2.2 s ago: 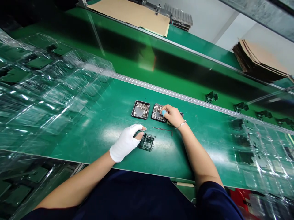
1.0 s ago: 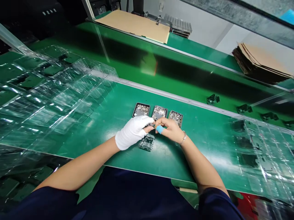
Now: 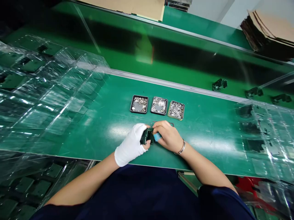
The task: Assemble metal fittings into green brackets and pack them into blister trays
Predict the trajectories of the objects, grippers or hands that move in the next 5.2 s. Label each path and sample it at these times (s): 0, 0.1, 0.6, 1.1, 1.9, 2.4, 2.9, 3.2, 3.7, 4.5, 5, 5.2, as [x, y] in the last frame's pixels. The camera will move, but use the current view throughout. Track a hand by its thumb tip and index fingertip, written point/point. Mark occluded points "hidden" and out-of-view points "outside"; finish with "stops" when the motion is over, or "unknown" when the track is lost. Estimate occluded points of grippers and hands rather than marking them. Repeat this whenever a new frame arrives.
green bracket: [147, 136] [147, 136] [148, 139] [148, 139] [151, 132] [142, 132] [142, 130] [142, 130] [141, 131] [146, 132] [149, 135] [150, 134]
L-shaped hex key: [172, 124] [172, 124] [172, 124] [172, 124] [156, 122] [154, 126] [152, 128] [152, 132] [152, 133] [166, 127] stops
left hand: [148, 139]/[150, 128] [149, 140]/[150, 128] [147, 135]/[147, 135] [146, 132]/[146, 136] [148, 132]/[148, 121] [140, 139]/[140, 124] [140, 138]/[140, 123] [140, 138]/[140, 124] [140, 138]/[140, 124] [147, 139]/[146, 120] [148, 143]/[148, 124] [144, 136]/[144, 121]
right hand: [157, 134]/[153, 135] [157, 134]/[154, 134] [156, 135]/[149, 133] [156, 137]/[149, 135] [160, 127]/[157, 127] [165, 128]/[158, 127] [160, 132]/[152, 130] [160, 134]/[152, 133] [160, 136]/[152, 134] [152, 142]/[148, 139] [178, 109]/[172, 108] [179, 109]/[174, 108]

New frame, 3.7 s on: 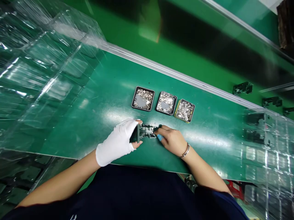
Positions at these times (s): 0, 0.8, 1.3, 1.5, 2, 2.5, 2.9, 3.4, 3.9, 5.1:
green bracket: [143, 132] [150, 137] [154, 141] [155, 140] [155, 140] [153, 140] [152, 139] [151, 138] [151, 133] [152, 134]
L-shaped hex key: [154, 132] [166, 127] stops
left hand: [141, 138]/[142, 122] [149, 142]/[150, 121] [150, 147]/[152, 125] [146, 140]/[148, 122] [145, 133]/[145, 121] [159, 147]/[151, 153] [158, 153]/[153, 153] [149, 139]/[147, 144] [151, 131]/[156, 124] [142, 119]/[141, 109]
right hand: [162, 137]/[154, 134] [155, 146]/[151, 143] [187, 109]/[179, 106] [188, 109]/[181, 106] [187, 110]/[182, 108] [156, 156]/[157, 154] [154, 160]/[151, 158] [156, 150]/[152, 146] [157, 133]/[154, 132] [153, 149]/[154, 130]

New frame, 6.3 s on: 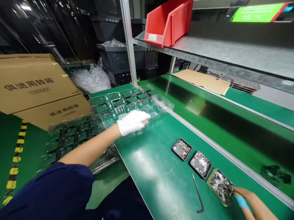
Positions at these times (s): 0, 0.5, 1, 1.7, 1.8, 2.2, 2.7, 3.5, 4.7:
green bracket: [102, 108] [103, 107] [103, 98] [188, 206] [185, 201] [183, 191] stops
left hand: [152, 128]/[155, 126] [109, 112]/[105, 109] [114, 107]/[105, 98] [180, 200]/[181, 197] [179, 192]/[181, 184] [180, 147]/[182, 148] [181, 148]/[179, 148] [183, 148]/[180, 148] [208, 179]/[201, 181]

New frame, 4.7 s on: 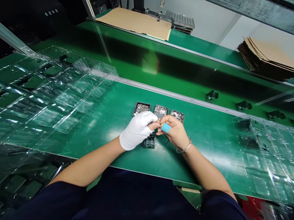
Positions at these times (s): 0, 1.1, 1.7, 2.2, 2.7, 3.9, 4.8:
green bracket: [149, 141] [147, 141] [147, 140] [149, 139] [147, 136] [145, 133] [147, 138]
left hand: [161, 122]/[157, 126] [150, 145]/[150, 135] [147, 143]/[151, 131] [149, 137]/[153, 133] [147, 139]/[147, 127] [148, 139]/[145, 145] [149, 141]/[150, 130]
right hand: [159, 126]/[161, 124] [154, 139]/[152, 141] [154, 136]/[152, 137] [155, 138]/[153, 138] [169, 116]/[165, 117] [150, 143]/[147, 141] [156, 136]/[155, 138]

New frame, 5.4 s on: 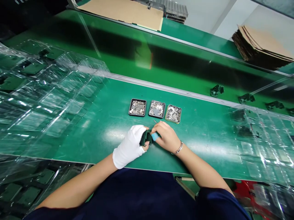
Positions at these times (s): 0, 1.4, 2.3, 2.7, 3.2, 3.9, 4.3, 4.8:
green bracket: [147, 138] [146, 134] [139, 133] [138, 134] [140, 134] [145, 139] stops
L-shaped hex key: [155, 122] [156, 123] [150, 132] [149, 136] [153, 132] [158, 126] stops
left hand: [146, 140]/[149, 130] [143, 141]/[142, 125] [135, 141]/[135, 126] [136, 141]/[134, 126] [141, 146]/[137, 124] [141, 144]/[141, 126] [147, 129]/[147, 130] [155, 136]/[151, 142]
right hand: [154, 134]/[151, 135] [158, 127]/[155, 126] [155, 136]/[148, 134] [155, 139]/[147, 137] [148, 135]/[150, 135] [175, 116]/[171, 116] [171, 117]/[171, 118] [158, 138]/[150, 137]

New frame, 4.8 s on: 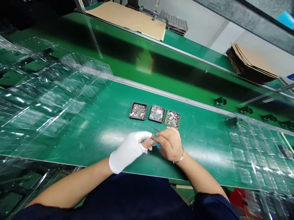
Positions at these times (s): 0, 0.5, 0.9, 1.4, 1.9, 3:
left hand: [156, 140]/[152, 146] [145, 137]/[144, 143] [143, 135]/[141, 142] [144, 137]/[143, 137] [143, 137]/[148, 133] [146, 134]/[147, 135]
right hand: [158, 143]/[151, 141] [155, 147]/[145, 142] [154, 146]/[147, 140] [152, 137]/[149, 137] [148, 137]/[146, 138] [148, 138]/[147, 137]

